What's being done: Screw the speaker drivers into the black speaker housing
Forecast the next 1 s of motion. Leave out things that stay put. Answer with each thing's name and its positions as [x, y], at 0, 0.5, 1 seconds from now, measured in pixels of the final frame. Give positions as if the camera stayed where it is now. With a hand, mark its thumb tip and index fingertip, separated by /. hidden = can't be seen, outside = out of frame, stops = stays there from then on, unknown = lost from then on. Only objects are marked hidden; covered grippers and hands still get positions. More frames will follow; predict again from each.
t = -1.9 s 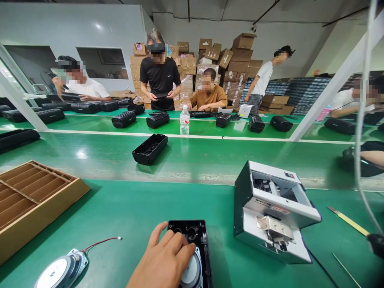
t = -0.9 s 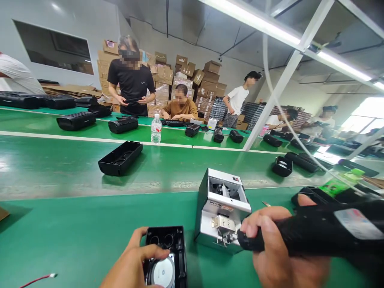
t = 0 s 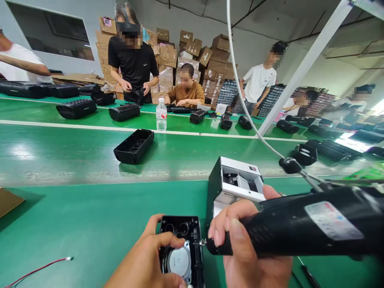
black electric screwdriver: [297, 226] [259, 211] [235, 210]
right hand: [236, 212]/[270, 186] [219, 211]/[224, 205] [198, 216]/[213, 198]

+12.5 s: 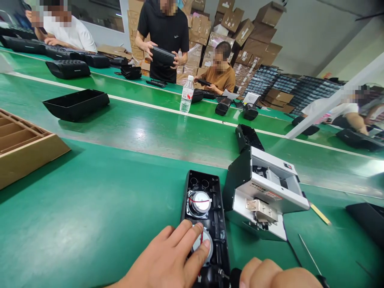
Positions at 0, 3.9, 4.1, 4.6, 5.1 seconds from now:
black electric screwdriver: hidden outside outside [367, 251] [324, 274]
black speaker housing: [204, 228] hidden [201, 236] [196, 240] hidden
round silver speaker driver with red wire: [200, 202] hidden [196, 224] [190, 225] hidden
round silver speaker driver with red wire: [201, 246] hidden [194, 278] stops

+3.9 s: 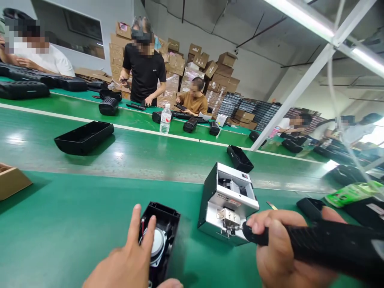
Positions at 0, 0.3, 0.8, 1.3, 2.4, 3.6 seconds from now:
black electric screwdriver: [321, 244] [287, 209] [269, 229] [249, 251] [251, 232] [251, 249]
black speaker housing: hidden [181, 256] [176, 261] hidden [171, 271] [175, 266]
round silver speaker driver with red wire: hidden [176, 244] [170, 247] hidden [168, 249] [169, 248]
right hand: [271, 216]/[322, 207] [249, 207]/[278, 189] unknown

